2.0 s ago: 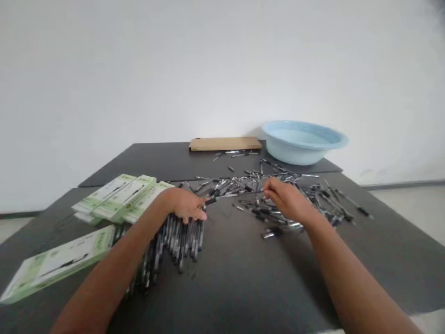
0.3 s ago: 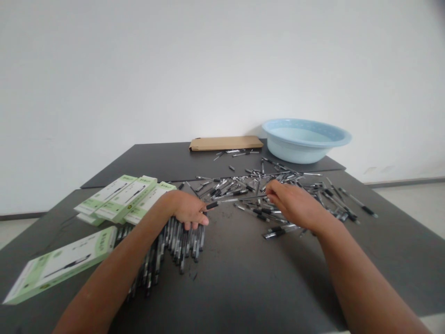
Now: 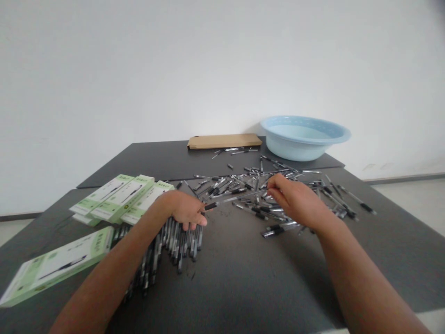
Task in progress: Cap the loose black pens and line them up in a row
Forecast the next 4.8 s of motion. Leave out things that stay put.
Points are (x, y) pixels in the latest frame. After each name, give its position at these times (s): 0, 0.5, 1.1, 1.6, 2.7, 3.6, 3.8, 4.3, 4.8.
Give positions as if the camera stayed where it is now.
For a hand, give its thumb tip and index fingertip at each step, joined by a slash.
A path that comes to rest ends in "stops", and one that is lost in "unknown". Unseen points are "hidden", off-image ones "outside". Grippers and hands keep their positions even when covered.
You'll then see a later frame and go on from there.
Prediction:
thin black ink refill: (253, 193) (252, 192) (253, 193) (248, 197) (241, 203) (240, 204) stops
left hand: (206, 223)/(205, 225) (205, 221)/(196, 232) (206, 224)/(203, 229) (206, 225)/(205, 226) (206, 226)/(199, 231) (207, 226)/(199, 231) (207, 227)/(201, 230) stops
right hand: (272, 192)/(271, 192) (273, 192)/(272, 192) (273, 190)/(273, 189) (266, 193)/(266, 194) (256, 202)/(256, 204) (254, 206)/(253, 203) (254, 204)/(252, 205) (253, 212)/(247, 203) (254, 208)/(252, 204)

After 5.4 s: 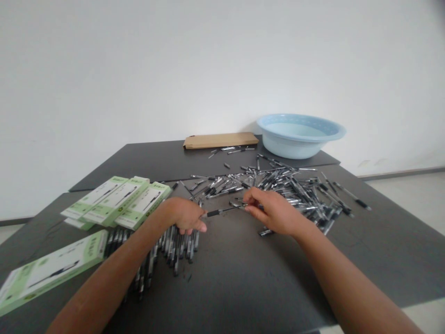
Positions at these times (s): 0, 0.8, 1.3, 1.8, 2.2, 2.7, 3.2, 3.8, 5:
black gel pen with clear barrel: (221, 211) (222, 212) (222, 212) (217, 204) (214, 198) (213, 197) (211, 196) stops
right hand: (249, 209)/(247, 205) (248, 210)/(247, 207) (248, 207)/(247, 206) (260, 188)/(259, 187) (264, 187)/(262, 184) (259, 190)/(258, 189) (247, 184)/(246, 183) (233, 182)/(235, 181) (235, 186)/(236, 181)

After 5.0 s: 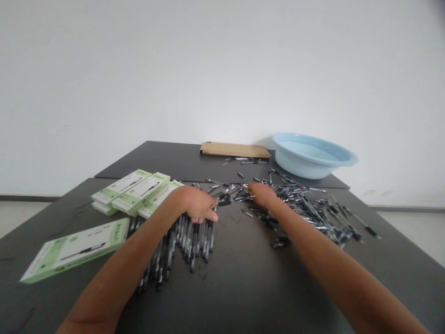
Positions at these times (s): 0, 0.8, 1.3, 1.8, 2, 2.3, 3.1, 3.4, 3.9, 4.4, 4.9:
black gel pen with clear barrel: (231, 201) (231, 202) (233, 202) (231, 200) (231, 201) (232, 200) (235, 203) (236, 204) (236, 206) (236, 208) (236, 210)
left hand: (216, 219)/(214, 213) (217, 220)/(210, 224) (216, 220)/(207, 226) (216, 218)/(208, 224) (217, 219)/(210, 224) (218, 218)/(210, 224) (219, 220)/(209, 227) (218, 221)/(211, 226) (219, 223)/(212, 227) (219, 224)/(215, 227) (220, 225)/(216, 225)
right hand: (249, 195)/(249, 190) (250, 190)/(249, 188) (258, 188)/(256, 188) (262, 191)/(261, 190) (263, 193)/(261, 192) (264, 194)/(260, 193) (256, 199)/(255, 199) (252, 203)/(251, 200) (248, 206)/(247, 204) (246, 209)/(244, 207) (245, 211)/(244, 209)

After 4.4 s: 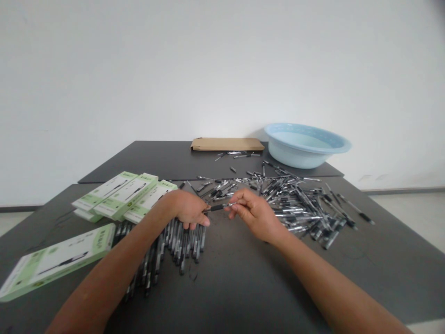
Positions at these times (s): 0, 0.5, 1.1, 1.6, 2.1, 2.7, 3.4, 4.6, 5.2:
right hand: (233, 207)/(231, 205) (232, 209)/(231, 207) (230, 210)/(231, 210) (234, 213)/(232, 202) (230, 212)/(231, 214) (232, 214)/(231, 214) (233, 215)/(231, 213) (231, 216)/(232, 215) (233, 219)/(231, 213)

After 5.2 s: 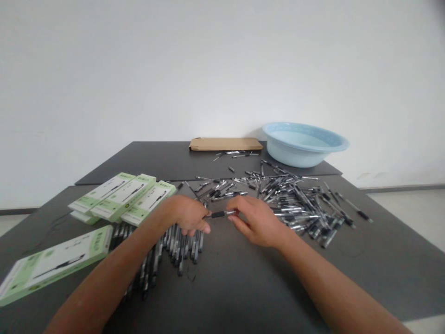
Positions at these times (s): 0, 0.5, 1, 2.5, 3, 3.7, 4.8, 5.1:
black gel pen with clear barrel: (224, 213) (224, 215) (224, 215) (219, 219) (218, 218) (215, 215) (223, 232) (225, 229)
left hand: (207, 232)/(203, 234) (207, 232)/(203, 234) (208, 233)/(202, 236) (205, 235)/(205, 233) (210, 232)/(213, 218) (212, 238)/(215, 215) stops
right hand: (231, 219)/(229, 213) (231, 218)/(229, 215) (228, 221)/(226, 213) (227, 222)/(228, 222) (229, 216)/(232, 222) (245, 189)/(242, 192) (211, 214)/(212, 216) (239, 186)/(237, 187)

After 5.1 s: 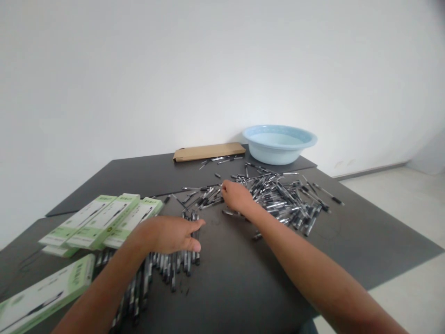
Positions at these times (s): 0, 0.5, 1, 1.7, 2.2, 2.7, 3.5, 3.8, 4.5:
thin clear pen tube: hidden hidden (228, 188) (238, 171) (235, 176) (233, 176) hidden hidden hidden
right hand: (224, 192)/(223, 193) (231, 200)/(230, 196) (238, 196)/(236, 193) (252, 183)/(248, 179) (250, 182)/(247, 183) (246, 182)/(245, 184) (250, 189)/(249, 189) (250, 190)/(251, 189) (209, 194)/(209, 194)

